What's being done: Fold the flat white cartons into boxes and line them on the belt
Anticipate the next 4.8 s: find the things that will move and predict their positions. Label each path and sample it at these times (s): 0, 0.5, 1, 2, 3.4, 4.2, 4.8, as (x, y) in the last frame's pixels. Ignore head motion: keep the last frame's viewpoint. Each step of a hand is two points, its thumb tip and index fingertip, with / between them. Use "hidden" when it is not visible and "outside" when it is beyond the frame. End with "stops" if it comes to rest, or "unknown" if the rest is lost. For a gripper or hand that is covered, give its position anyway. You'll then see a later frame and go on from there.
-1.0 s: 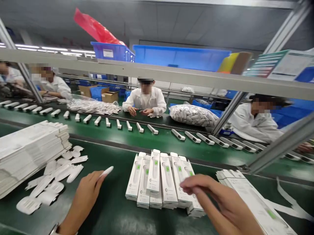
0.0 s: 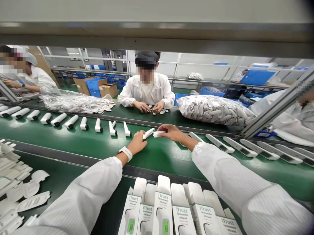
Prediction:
white infrared thermometer: (148, 133) (145, 139) (146, 138) (60, 127) stops
white infrared thermometer: hidden hidden hidden (93, 131) (152, 127) (142, 143) (109, 139)
white plastic battery cover: hidden hidden hidden hidden (169, 132) (152, 139) hidden
white plastic battery cover: hidden hidden hidden hidden (61, 173) (61, 173) (113, 149)
left hand: (149, 137)/(147, 133) (139, 138)/(140, 135) (138, 137)/(140, 134) (122, 149)/(119, 141) (159, 138)/(157, 133) (133, 150)/(132, 140) (110, 153)/(107, 152)
right hand: (156, 133)/(157, 131) (153, 135)/(153, 133) (153, 141)/(153, 139) (163, 133)/(160, 129) (168, 134)/(168, 133) (150, 142)/(151, 139) (109, 162)/(105, 150)

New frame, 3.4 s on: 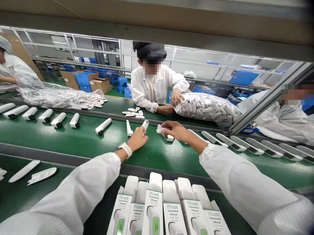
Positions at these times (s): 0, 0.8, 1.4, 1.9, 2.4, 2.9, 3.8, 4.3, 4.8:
white infrared thermometer: (145, 125) (131, 143) (66, 145) outside stops
white infrared thermometer: (129, 128) (129, 128) (129, 128) (106, 123) (102, 131) (85, 122) (51, 137) stops
white infrared thermometer: hidden hidden hidden hidden hidden (123, 130) (123, 130) (112, 124) (108, 138)
white plastic battery cover: (162, 130) (144, 137) hidden hidden hidden hidden hidden hidden hidden
white plastic battery cover: (43, 176) (43, 176) (102, 149) (130, 128) (121, 123) hidden hidden hidden hidden
white plastic battery cover: (25, 171) (25, 171) (25, 171) (25, 171) (25, 171) (25, 171) (119, 135) (148, 128) (131, 131)
left hand: (153, 136)/(150, 131) (125, 149)/(123, 139) (99, 152)/(96, 152) (111, 123)/(109, 120) (103, 132)/(105, 134) (94, 128)/(92, 124) (115, 143)/(113, 141) (120, 125)/(116, 121) (109, 141)/(114, 135)
right hand: (161, 132)/(161, 131) (142, 140)/(144, 137) (97, 163)/(93, 149) (126, 131)/(127, 131) (113, 123)/(115, 117) (114, 127)/(120, 116) (102, 140)/(108, 139) (140, 129)/(144, 130) (120, 140)/(123, 134)

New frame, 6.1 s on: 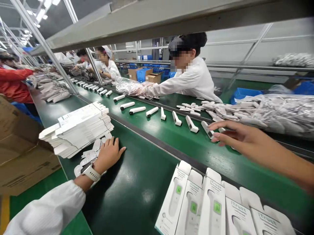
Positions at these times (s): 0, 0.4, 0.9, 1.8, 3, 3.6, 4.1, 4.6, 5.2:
white infrared thermometer: (163, 114) (163, 114) (163, 114) (179, 123) (141, 101) (100, 111) (100, 111) (100, 111) hidden
white plastic battery cover: hidden (114, 138) (190, 129) (186, 125) hidden hidden hidden hidden hidden
left hand: (126, 146)/(123, 138) (129, 140)/(128, 138) (175, 124)/(172, 118) (170, 127)/(172, 123) (146, 102)/(143, 100) (151, 107)/(148, 102) outside/(211, 216) outside unknown
right hand: (215, 133)/(209, 131) (203, 145)/(201, 143) (195, 115)/(195, 125) (180, 129)/(181, 123) (227, 138)/(224, 139) outside outside unknown

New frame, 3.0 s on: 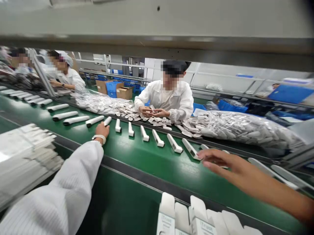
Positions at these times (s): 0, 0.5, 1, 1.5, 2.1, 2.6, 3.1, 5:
white infrared thermometer: (107, 121) outside outside outside hidden hidden hidden hidden
left hand: (114, 120)/(111, 118) (120, 130)/(116, 122) outside unknown
right hand: (202, 161)/(198, 158) outside unknown

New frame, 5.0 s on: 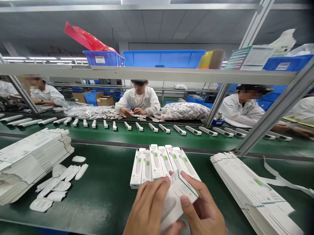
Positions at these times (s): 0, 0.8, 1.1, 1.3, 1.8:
white thermometer carton: (173, 198) (143, 181) (141, 178) (141, 179) (139, 163)
left hand: (170, 212)/(170, 183) (139, 190)/(153, 182) (139, 190)/(149, 180) (137, 190)/(147, 177) (144, 189)/(147, 175)
right hand: (181, 194)/(176, 178) (157, 190)/(148, 175) (150, 186)/(143, 170) (153, 185)/(143, 170) (148, 192)/(143, 179)

